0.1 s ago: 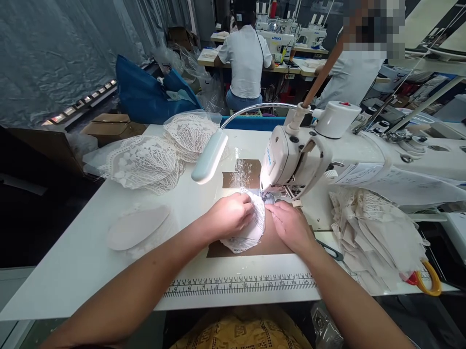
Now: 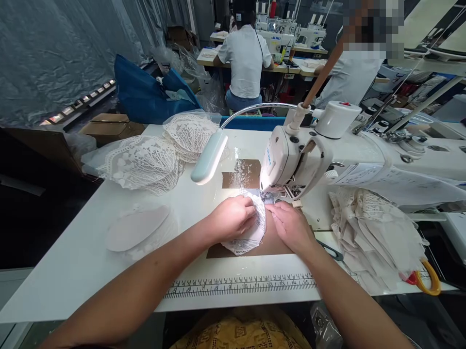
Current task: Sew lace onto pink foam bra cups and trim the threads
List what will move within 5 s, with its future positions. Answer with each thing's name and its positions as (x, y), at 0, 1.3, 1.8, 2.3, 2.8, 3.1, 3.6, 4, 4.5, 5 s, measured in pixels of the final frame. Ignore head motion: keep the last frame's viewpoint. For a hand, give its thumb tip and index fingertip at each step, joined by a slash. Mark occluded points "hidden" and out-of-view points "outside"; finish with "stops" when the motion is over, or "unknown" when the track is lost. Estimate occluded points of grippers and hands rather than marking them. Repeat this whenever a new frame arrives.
pink foam bra cup with lace: (244, 224) (247, 225) (246, 219) (244, 209) (244, 204) (244, 202) (243, 199) (242, 199) (242, 196) (242, 193)
left hand: (258, 218)/(255, 218) (260, 226)/(252, 225) (256, 219)/(260, 214) (252, 219)/(262, 219) (253, 218)/(258, 219) (254, 218)/(264, 214) (253, 214)/(263, 207) (253, 211)/(263, 202) (255, 215)/(262, 203) (255, 216)/(264, 208)

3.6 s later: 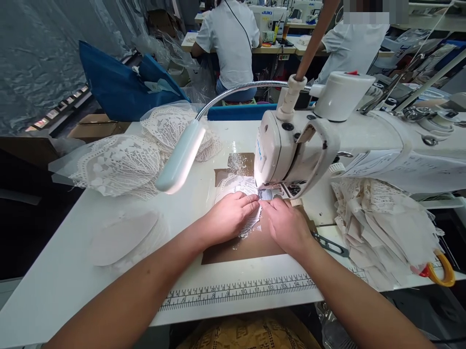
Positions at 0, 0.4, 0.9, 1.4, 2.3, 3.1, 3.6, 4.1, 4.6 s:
pink foam bra cup with lace: (238, 198) (238, 197) (238, 194) (237, 191) (237, 193) (237, 190) (237, 188) (234, 183) (223, 178)
left hand: (249, 214)/(260, 206) (249, 211)/(259, 200) (251, 215)/(259, 201) (251, 216)/(261, 207) (254, 223)/(261, 214) (253, 220)/(260, 212) (252, 222)/(259, 214) (250, 213)/(256, 202) (243, 201)/(245, 189)

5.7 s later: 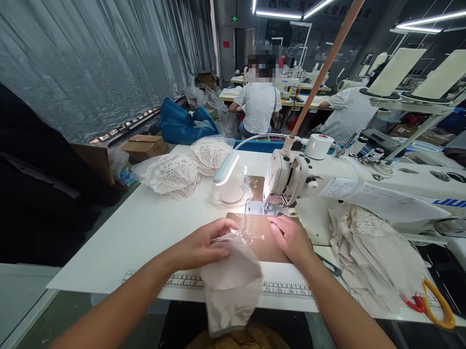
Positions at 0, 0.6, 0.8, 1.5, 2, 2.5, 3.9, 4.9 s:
pink foam bra cup with lace: (230, 267) (258, 234) (261, 237) (258, 241) (247, 235) (246, 229) stops
left hand: (232, 249)/(237, 233) (257, 217)/(262, 212) (260, 214)/(264, 214) (259, 230)/(264, 218) (253, 221)/(266, 214) (261, 227)/(265, 224) (257, 227)/(260, 224) (260, 225)/(264, 214)
right hand: (275, 224)/(267, 222) (270, 234)/(270, 240) (270, 230)/(267, 230) (269, 227)/(266, 221) (271, 223)/(266, 218) (278, 221)/(269, 220) (273, 222)/(266, 223) (274, 223)/(266, 225)

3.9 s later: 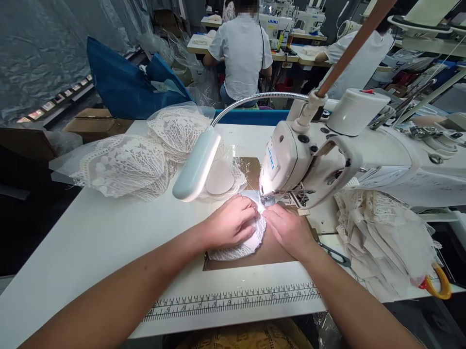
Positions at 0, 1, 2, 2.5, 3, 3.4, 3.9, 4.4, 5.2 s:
pink foam bra cup with lace: (239, 229) (239, 229) (237, 225) (240, 221) (240, 221) (240, 220) (242, 214) (241, 206) (242, 205)
left hand: (254, 227)/(258, 222) (258, 224)/(261, 207) (252, 220)/(260, 204) (255, 224)/(266, 215) (253, 224)/(266, 218) (254, 222)/(264, 213) (252, 217)/(264, 209) (252, 212)/(260, 201) (157, 188)/(152, 162)
right hand: (273, 216)/(264, 217) (274, 216)/(264, 218) (277, 220)/(265, 216) (278, 215)/(267, 204) (274, 219)/(262, 212) (275, 218)/(263, 209) (277, 219)/(262, 215) (276, 217)/(262, 209) (271, 223)/(261, 216)

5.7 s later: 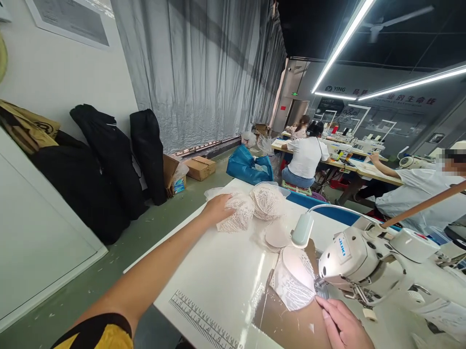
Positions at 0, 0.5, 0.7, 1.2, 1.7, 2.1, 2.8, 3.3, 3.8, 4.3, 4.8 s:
stack of white lace pieces: (233, 209) (235, 202) (232, 205) (236, 199) stops
left hand: (235, 210)/(233, 199) (238, 182)/(235, 185) (230, 187)/(229, 187) (261, 228)/(262, 224) (314, 290)/(316, 290) (313, 289)/(319, 291) (311, 292)/(303, 292) (309, 288)/(303, 291) (307, 303)/(321, 297) (307, 302)/(321, 295) (303, 292)/(317, 293)
right hand: (327, 311)/(314, 298) (326, 309)/(313, 298) (326, 309)/(314, 297) (335, 307)/(320, 297) (333, 314)/(315, 294) (335, 318)/(318, 303) (336, 315)/(321, 297) (334, 315)/(316, 295) (335, 321)/(319, 304) stops

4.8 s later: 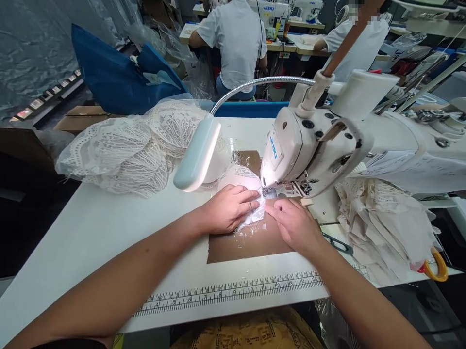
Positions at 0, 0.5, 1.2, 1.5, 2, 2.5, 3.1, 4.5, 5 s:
pink foam bra cup with lace: (241, 194) (242, 194) (242, 194) (242, 193) (242, 193) (242, 193) (242, 193) (239, 186) (239, 184)
left hand: (248, 214)/(262, 205) (247, 218)/(261, 218) (252, 220)/(263, 219) (251, 221)/(262, 219) (252, 221)/(263, 219) (251, 221)/(262, 219) (251, 221)/(263, 219) (251, 209)/(265, 203) (251, 207)/(265, 202)
right hand: (281, 216)/(264, 211) (280, 225)/(265, 227) (280, 223)/(266, 224) (278, 242)/(264, 244) (267, 222)/(265, 220) (269, 261)/(275, 271) (275, 221)/(265, 222) (282, 215)/(267, 209) (282, 214)/(264, 205)

